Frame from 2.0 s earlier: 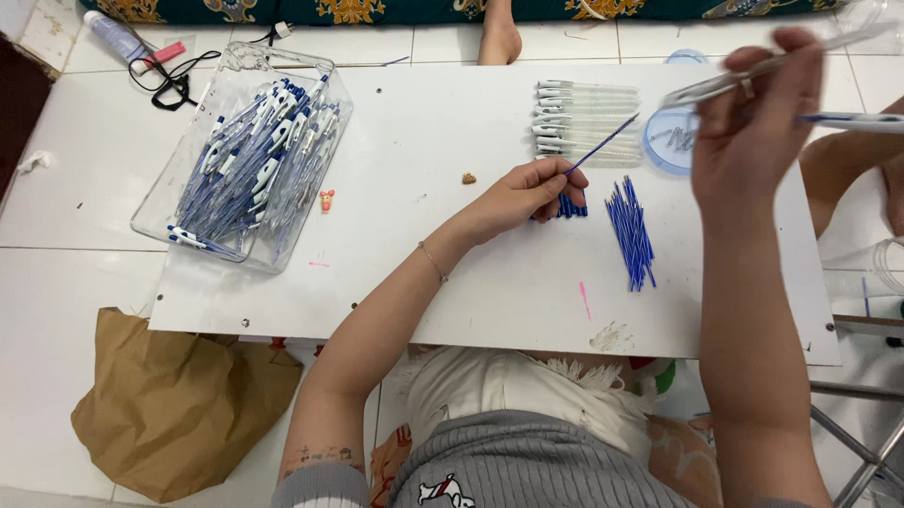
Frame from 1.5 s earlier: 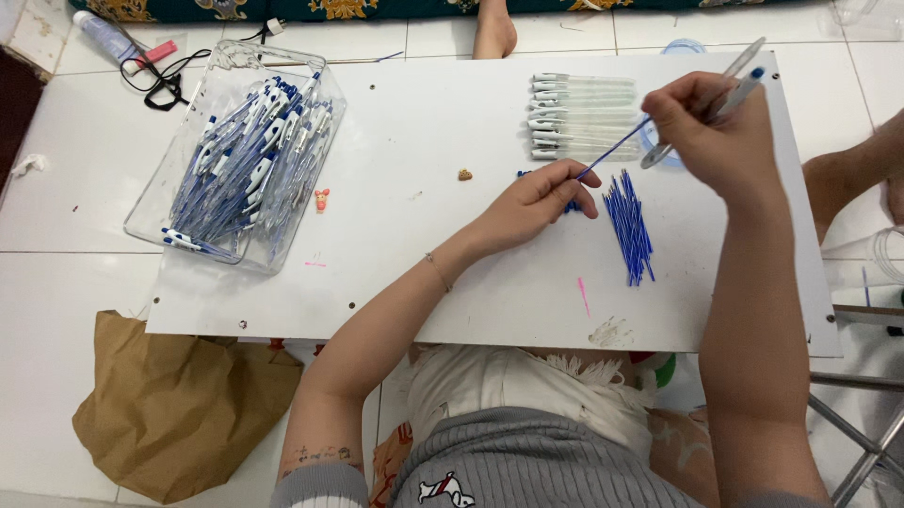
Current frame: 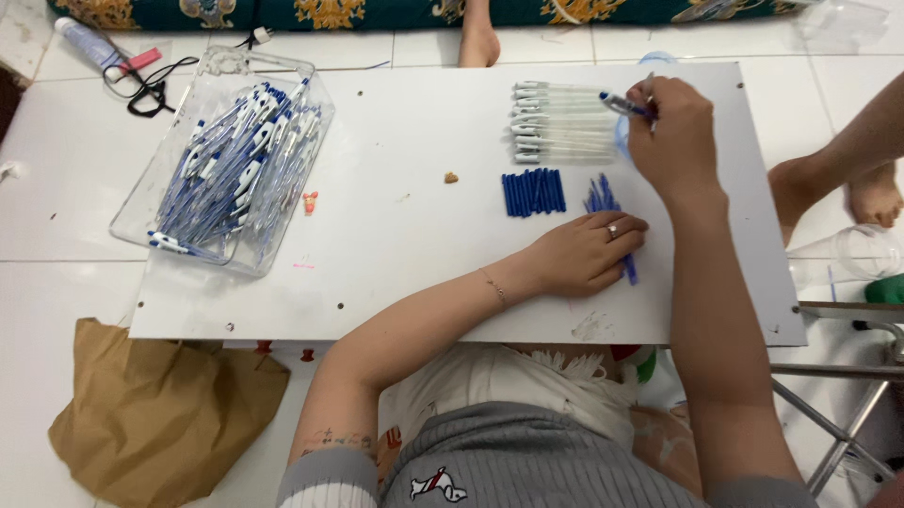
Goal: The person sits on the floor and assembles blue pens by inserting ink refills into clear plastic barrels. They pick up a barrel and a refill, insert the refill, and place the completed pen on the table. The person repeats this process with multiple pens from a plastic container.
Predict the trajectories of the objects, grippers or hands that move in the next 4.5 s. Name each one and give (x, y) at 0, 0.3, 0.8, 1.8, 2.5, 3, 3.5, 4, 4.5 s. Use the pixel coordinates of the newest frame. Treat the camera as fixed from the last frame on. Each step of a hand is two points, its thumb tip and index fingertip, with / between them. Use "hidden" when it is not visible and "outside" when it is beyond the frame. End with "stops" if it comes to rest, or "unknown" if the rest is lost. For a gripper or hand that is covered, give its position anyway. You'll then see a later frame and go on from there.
blue and white click pen: (626, 106) (612, 117) (592, 137) (558, 143) (546, 151) (551, 150) (562, 144) (572, 145) (571, 150)
clear pen barrel with white clip: (651, 87) (635, 97) (579, 81) (554, 156) (542, 170) stops
left hand: (622, 263)/(641, 241) (621, 262)/(636, 242) (619, 266)/(635, 247) (600, 260)/(620, 252) (243, 134)/(230, 144) (251, 145)/(229, 144) (201, 84)/(184, 74) (270, 121)/(245, 119) (256, 168)/(227, 173)
right hand: (637, 98)/(633, 107) (626, 102)/(616, 96) (587, 107)/(577, 97) (572, 140)/(565, 133) (557, 148)/(555, 138) (556, 155)/(550, 140) (560, 131)/(557, 127) (571, 126)/(566, 124) (573, 134)/(567, 130)

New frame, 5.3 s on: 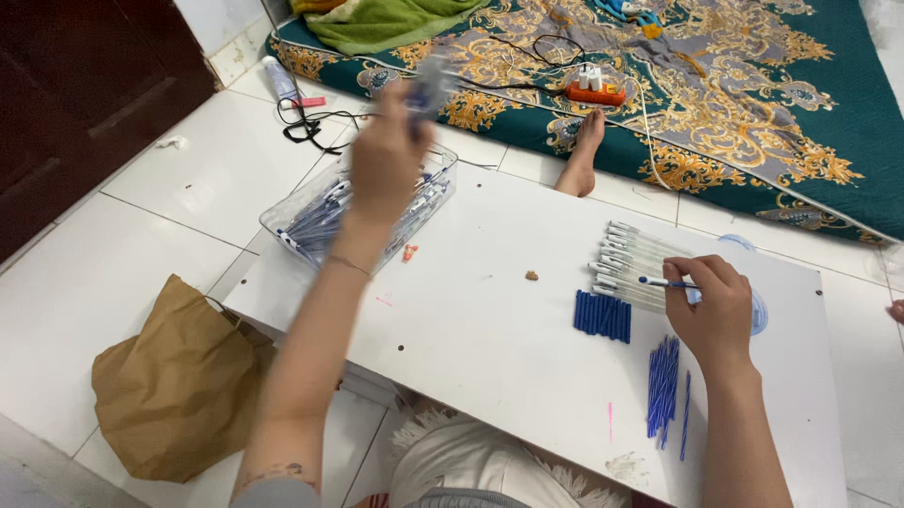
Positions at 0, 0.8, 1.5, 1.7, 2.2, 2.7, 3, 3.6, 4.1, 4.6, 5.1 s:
blue and white click pen: (667, 282) (665, 283) (711, 313) (702, 315) (748, 321) (767, 297) (752, 291) (729, 299) (740, 291) (644, 299) (637, 311)
bunch of blue pens: (427, 93) (486, 235) stops
clear pen barrel with white clip: hidden hidden (638, 247) (637, 252) (637, 253) (636, 279) (636, 275) (625, 277) (588, 266) (583, 273) (584, 278)
short blue pen plunger: hidden hidden (659, 219) (655, 221) (663, 222) (688, 269) (674, 270) (655, 277) (659, 300) hidden hidden
left hand: (423, 117)/(411, 91) (501, 245)/(506, 215) (632, 269)/(643, 255) (636, 273)/(641, 259) (634, 275)/(634, 265) (640, 277)/(659, 268) (629, 280)/(643, 274) (634, 277)/(641, 276) (619, 283)/(587, 280) (590, 303)/(576, 292) (593, 309)/(578, 296)
right hand: (676, 271)/(667, 266) (673, 258)/(668, 254) (659, 271)/(666, 268) (652, 272)/(660, 270) (720, 258)/(688, 274) (707, 252)/(694, 257) (689, 258)/(686, 265) (665, 263)/(666, 269) (673, 288)/(683, 272) (632, 303)/(643, 291) (632, 327)/(643, 319)

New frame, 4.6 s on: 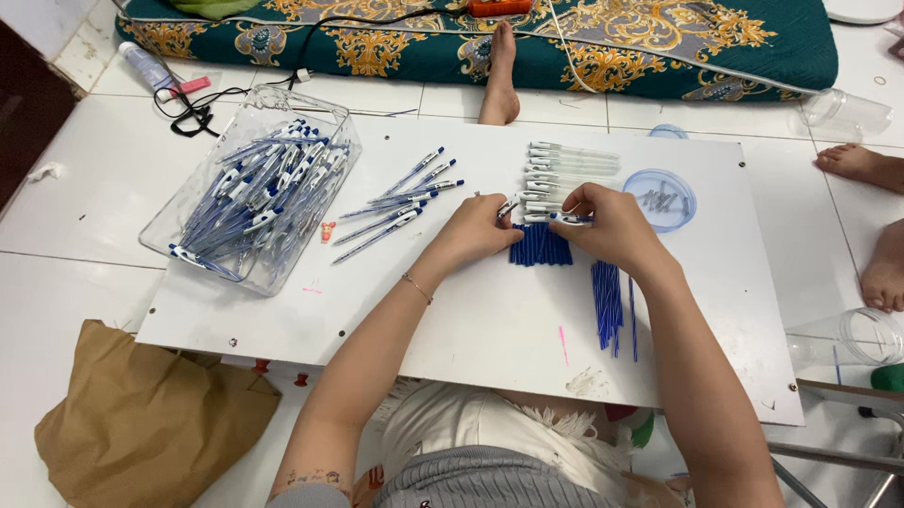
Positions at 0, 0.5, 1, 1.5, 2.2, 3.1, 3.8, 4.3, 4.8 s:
blue and white click pen: (568, 219) (564, 233) (556, 240) (555, 239) (558, 231) (766, 195) (636, 177) (581, 220) (584, 213)
clear pen barrel with white clip: (506, 207) (507, 212) (506, 215) (503, 217) (490, 221) (703, 147) (631, 170) (578, 201) (586, 193)
thin blue ink refill: hidden hidden hidden hidden hidden (578, 188) (557, 173) (508, 132) (504, 178)
left hand: (519, 236)/(504, 228) (523, 241)/(506, 233) (524, 244)/(504, 235) (511, 237)/(502, 234) (497, 169)/(512, 172) (542, 204)/(561, 207) (533, 202)/(541, 192) (487, 177)/(500, 185) (493, 217)/(487, 211)
right hand: (557, 226)/(566, 210) (561, 251)/(572, 239) (550, 256)/(565, 235) (549, 253)/(563, 235) (557, 235)/(549, 197) (746, 130)/(722, 142) (627, 152)/(625, 161) (571, 209)/(568, 202) (577, 193)/(582, 191)

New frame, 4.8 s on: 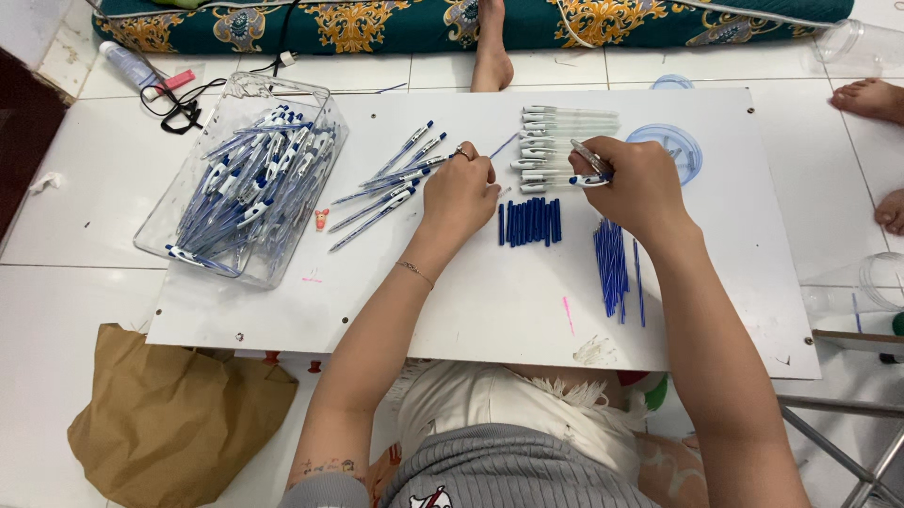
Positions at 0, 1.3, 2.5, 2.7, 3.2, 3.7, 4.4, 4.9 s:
blue and white click pen: (586, 179) (669, 140) (616, 142) (573, 176) (486, 208) (571, 134) (568, 214) (562, 221)
clear pen barrel with white clip: (588, 157) (672, 131) (525, 185) (506, 205) (481, 189) (558, 152) hidden hidden
left hand: (491, 190)/(485, 185) (605, 259)/(603, 260) (653, 326)/(651, 263) (649, 319)/(645, 268) (647, 325)/(631, 296) (639, 340)/(627, 274) (482, 224)/(509, 205) (521, 262)/(521, 212)
right hand: (578, 158)/(584, 156) (669, 155)/(681, 154) (593, 165)/(581, 150) (569, 169)/(552, 156) (503, 215)/(500, 203) (594, 134)/(581, 122) (586, 223)/(575, 206) (561, 251)/(571, 213)

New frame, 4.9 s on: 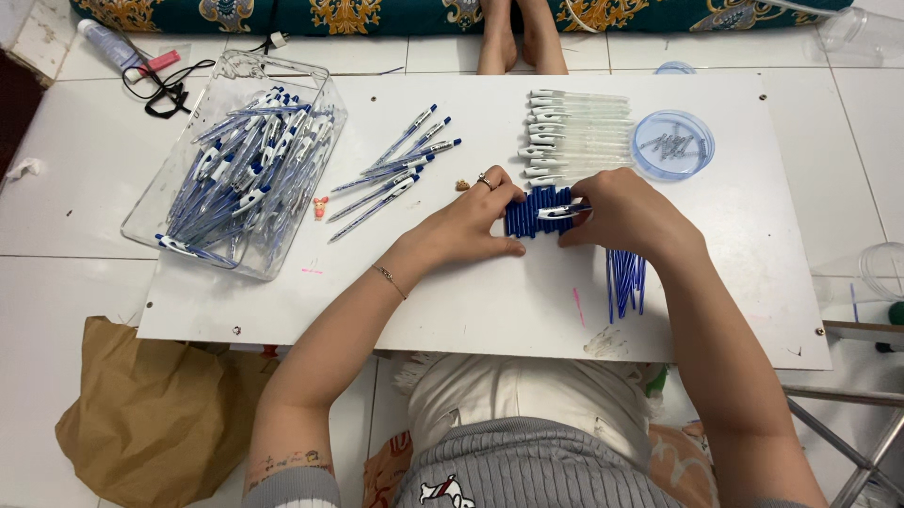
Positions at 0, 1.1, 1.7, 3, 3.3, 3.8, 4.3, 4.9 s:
blue and white click pen: (562, 212) (558, 208) (570, 213) (634, 144) (632, 162) (605, 210) (596, 148) (613, 156)
clear pen barrel with white clip: hidden hidden hidden (481, 175) (504, 202) (504, 199) (502, 217) (513, 223)
short blue pen plunger: hidden hidden hidden (482, 125) (500, 145) (495, 145) (543, 177) (552, 183)
left hand: (520, 254)/(520, 202) (537, 239)/(516, 196) (425, 211)/(416, 192) (483, 155)/(498, 120) (512, 200)/(511, 145) (508, 198)/(507, 142) (525, 198)/(537, 169) (529, 213)/(546, 174)
right hand: (561, 243)/(570, 204) (548, 237)/(565, 191) (563, 235)/(563, 196) (574, 153)/(554, 166) (642, 147)/(579, 167) (544, 196)/(539, 202) (544, 164)/(538, 170) (551, 162)/(559, 179)

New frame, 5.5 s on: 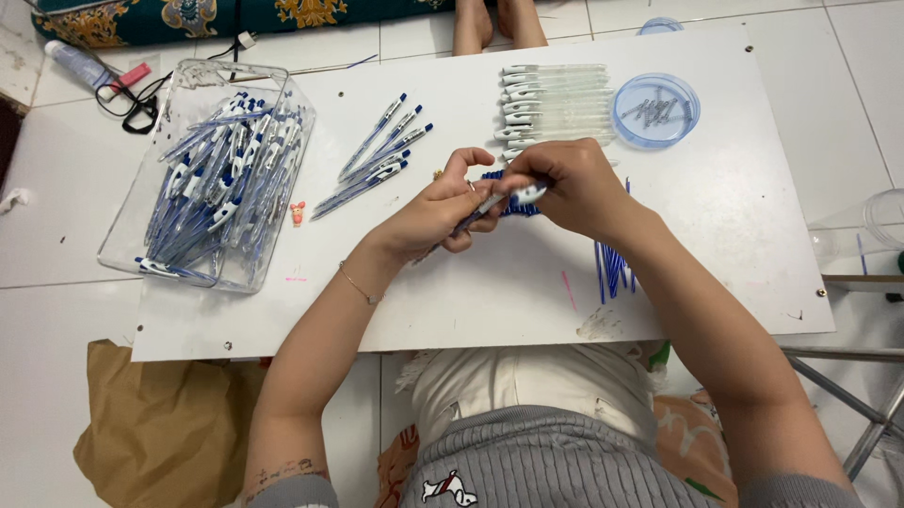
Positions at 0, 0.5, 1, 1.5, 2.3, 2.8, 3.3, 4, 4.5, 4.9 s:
blue and white click pen: (525, 193) (585, 153) (568, 157) (551, 176) (570, 128) (720, 46) (597, 107) (656, 71) (630, 70) (633, 79)
clear pen barrel with white clip: (466, 220) (432, 196) (499, 137) (501, 97) (519, 102) (648, 75) (580, 89) (620, 125) (644, 148) (642, 149)
short blue pen plunger: (547, 190) (564, 208) (559, 201) (559, 199) (561, 191) stops
thin blue ink refill: hidden hidden hidden hidden hidden (527, 155) (529, 157) (454, 140) (473, 162) (474, 163)
left hand: (484, 188)/(492, 165) (443, 130)/(467, 131) (443, 129)/(458, 119) (451, 141)/(456, 131) (474, 147)/(480, 149) (501, 180)/(515, 189) (512, 186)/(521, 192) (452, 163)/(441, 180) (459, 185)/(455, 204) (466, 187)/(457, 193)
right hand: (499, 177)/(508, 182) (573, 193)/(573, 195) (578, 204)/(582, 186) (570, 231)/(573, 200) (543, 141)/(540, 122) (672, 38)/(642, 67) (550, 128)/(556, 144) (653, 101)/(673, 128) (629, 93)/(640, 69) (629, 120)/(625, 122)

